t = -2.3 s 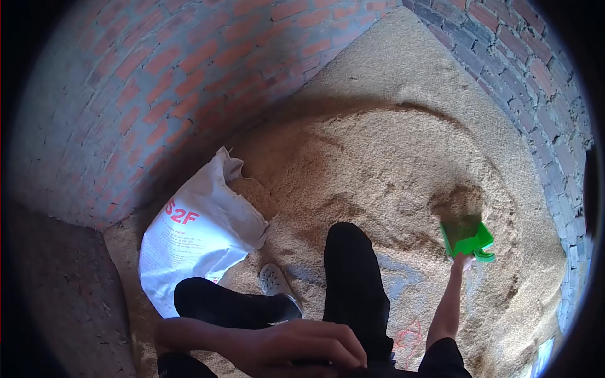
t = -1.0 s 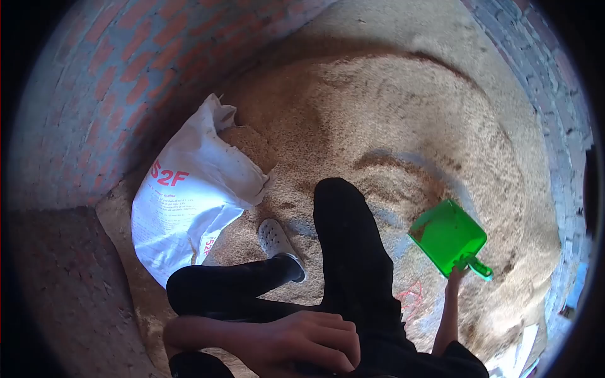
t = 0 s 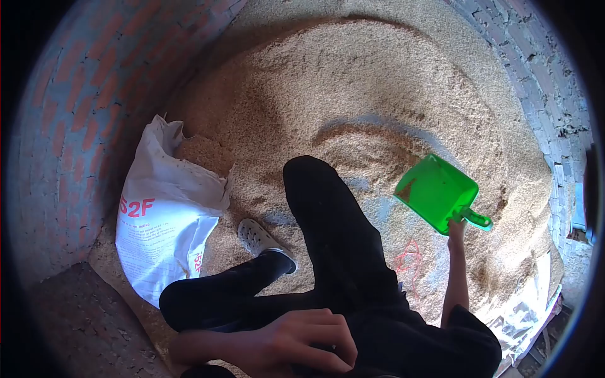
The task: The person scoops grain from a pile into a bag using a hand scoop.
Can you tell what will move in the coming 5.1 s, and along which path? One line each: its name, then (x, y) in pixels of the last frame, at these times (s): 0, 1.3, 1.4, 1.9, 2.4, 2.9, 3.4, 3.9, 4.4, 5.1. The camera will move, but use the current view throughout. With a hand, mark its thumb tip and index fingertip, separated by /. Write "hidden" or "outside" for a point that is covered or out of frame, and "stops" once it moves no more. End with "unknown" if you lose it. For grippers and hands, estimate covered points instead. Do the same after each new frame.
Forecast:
green plastic hand scoop: (438, 195) (376, 116) (386, 114) (462, 194) (437, 190) (289, 115) (289, 113) (173, 135) (225, 100) (343, 207)
white woven sack with red lettering: (168, 213) (168, 213) (168, 213) (168, 213) (168, 213) (168, 213) (146, 230) (148, 245) (154, 250) (143, 238)
left hand: outside/(352, 377) (338, 59)/(329, 39) (329, 57)/(312, 37) (324, 205)/(330, 189) (225, 179)/(219, 160) (153, 157)/(143, 148) (162, 148)/(154, 149) (153, 160)/(142, 149) (159, 164)/(156, 158) (65, 221)/(64, 219)
right hand: (449, 220)/(461, 210) (413, 161)/(422, 137) (420, 159)/(428, 138) (470, 215)/(480, 210) (450, 209)/(461, 202) (294, 129)/(300, 120) (297, 126)/(299, 116) (209, 138)/(192, 111) (262, 116)/(258, 94) (354, 227)/(364, 215)

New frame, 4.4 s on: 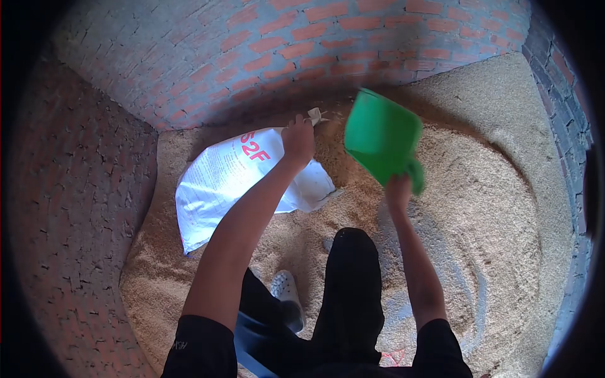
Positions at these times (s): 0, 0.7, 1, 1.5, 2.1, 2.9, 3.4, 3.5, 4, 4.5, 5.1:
green plastic hand scoop: (384, 139) (392, 285) (364, 219) (381, 191) (423, 148) (335, 104) (443, 179) (457, 226) (447, 335) (453, 325) (460, 219)
white woven sack with red lettering: (242, 180) (232, 165) (229, 168) (224, 171) (230, 165) (224, 152) (227, 155) (228, 154) (245, 152) (249, 150) (250, 147)
left hand: (307, 135)/(308, 129) (192, 91)/(192, 89) (183, 111)/(190, 104) (261, 139)/(272, 120) (297, 139)/(301, 115) (298, 115)/(287, 89) (297, 126)/(291, 98) (297, 128)/(292, 98) (298, 132)/(299, 103) (297, 132)/(299, 102) (299, 135)/(303, 106)
right hand: (397, 171)/(407, 155) (382, 301)/(395, 298) (342, 221)/(352, 219) (359, 195)/(374, 189) (398, 157)/(412, 142) (335, 114)/(317, 87) (430, 200)/(441, 196) (440, 245)/(451, 243) (433, 339)/(438, 346) (444, 332)/(446, 343) (454, 224)/(467, 223)

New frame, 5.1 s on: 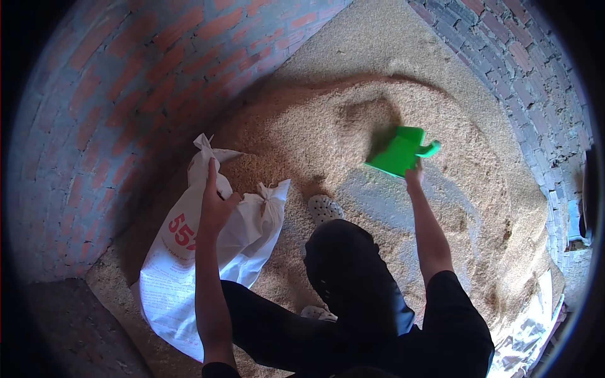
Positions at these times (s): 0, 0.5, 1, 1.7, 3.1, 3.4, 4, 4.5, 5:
green plastic hand scoop: (399, 153) (388, 165) (388, 170) (391, 175) (391, 175) (396, 172) (385, 158) (337, 138) (293, 154)
white woven sack with red lettering: (199, 251) (193, 252) (192, 255) (193, 219) (194, 248) (189, 253) (188, 256) (185, 260) (186, 264)
left hand: (236, 196)/(215, 161) (233, 192)/(211, 157) (235, 194)/(213, 160) (234, 187)/(214, 151) (242, 184)/(224, 156) (238, 185)/(219, 157) (232, 183)/(216, 151) (228, 181)/(211, 150) (228, 180)/(210, 154)
right hand: (409, 164)/(418, 156) (396, 181)/(408, 168) (387, 181)/(410, 180) (262, 137)/(262, 123) (397, 189)/(404, 191) (396, 185)/(395, 184) (402, 170)/(397, 172) (357, 148)/(352, 150) (316, 159)/(313, 162)

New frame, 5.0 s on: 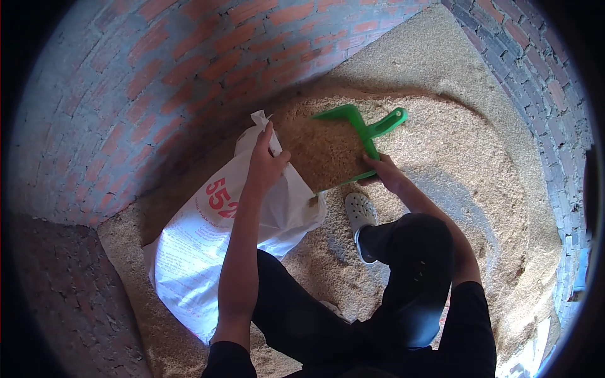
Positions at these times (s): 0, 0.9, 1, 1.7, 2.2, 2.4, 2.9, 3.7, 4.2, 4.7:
green plastic hand scoop: (345, 146) (347, 146) (336, 142) (283, 111) (385, 97) (421, 131) (478, 251) (484, 199) (462, 157) (514, 257)
white woven sack with red lettering: (221, 227) (214, 240) (214, 240) (214, 244) (216, 239) (224, 237) (263, 215) (302, 186) (293, 187) (304, 184)
left hand: (285, 154)/(271, 126) (284, 159)/(265, 130) (281, 159)/(265, 129) (268, 151)/(244, 132) (270, 148)/(246, 132) (265, 153)/(244, 135) (258, 143)/(242, 127) (275, 146)/(272, 117) (275, 129)/(273, 105) (280, 129)/(275, 101)
right hand: (367, 154)/(362, 158) (376, 155)/(373, 157) (360, 152)/(359, 152) (324, 111)/(309, 92) (421, 127)/(421, 114) (435, 170)/(429, 165) (473, 274)/(471, 275) (473, 199)/(469, 204) (463, 184)/(475, 174) (508, 250)/(505, 258)

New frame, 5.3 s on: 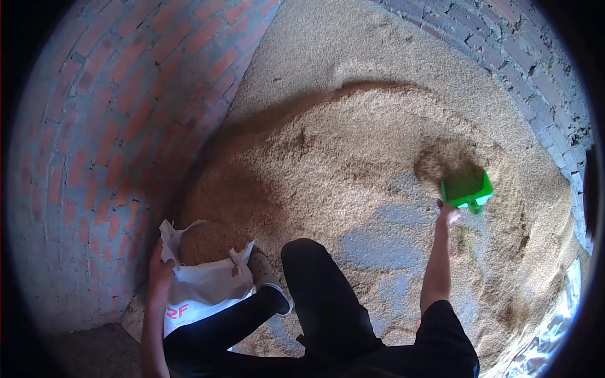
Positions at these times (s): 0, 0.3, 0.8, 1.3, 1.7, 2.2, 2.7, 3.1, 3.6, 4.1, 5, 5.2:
green plastic hand scoop: (466, 187) (413, 175) (369, 151) (432, 208) (356, 182) (335, 181) (268, 182) (172, 244) (143, 255) (342, 182) (423, 244) (419, 243)
white woven sack with red lettering: (204, 285) (201, 289) (200, 289) (201, 290) (194, 294) (183, 298) (181, 306) (177, 312) (177, 312) (181, 302) (193, 292) (194, 291)
left hand: (171, 263)/(161, 238) (170, 261)/(159, 238) (178, 255)/(163, 235) (178, 259)/(164, 238) (177, 262)/(166, 238) (179, 262)/(168, 241) (176, 255)/(157, 234) (164, 258)/(144, 241) (151, 269)/(139, 260) (151, 269)/(138, 256) (153, 268)/(140, 251) (153, 267)/(141, 250)
right hand: (452, 198)/(448, 205) (401, 191)/(399, 197) (388, 190)/(393, 170) (447, 224)/(445, 224) (352, 203)/(352, 196) (338, 196)/(338, 190) (288, 194)/(285, 187) (199, 246)/(196, 244) (170, 240)/(148, 236) (370, 207)/(372, 195) (435, 273)/(439, 266) (431, 272)/(434, 264)

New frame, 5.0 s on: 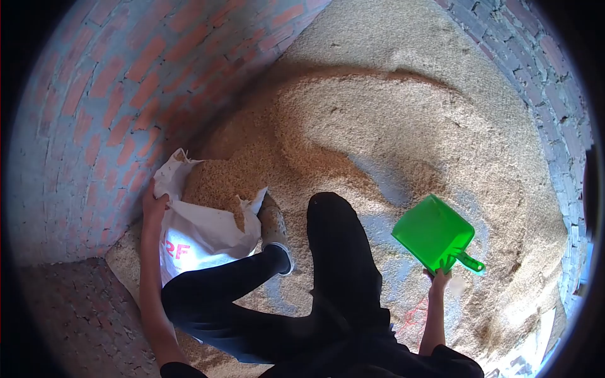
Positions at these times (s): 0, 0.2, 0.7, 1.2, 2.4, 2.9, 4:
green plastic hand scoop: (435, 235) (432, 233) (420, 226) (412, 221) (327, 152) (222, 159) (482, 184)
white woven sack with red lettering: (203, 232) (204, 231) (205, 230) (205, 232) (186, 244) (185, 251) (199, 235)
left hand: (166, 198)/(154, 178) (166, 196)/(155, 177) (168, 194)/(157, 174) (167, 199)/(156, 178) (187, 191)/(175, 166) (186, 191)/(171, 168) (190, 192)/(176, 166)
right hand: (439, 265)/(443, 260) (437, 263)/(440, 257) (429, 257)/(432, 250) (419, 251)/(421, 243) (327, 170)/(324, 159) (259, 181)/(253, 152) (470, 190)/(472, 202)

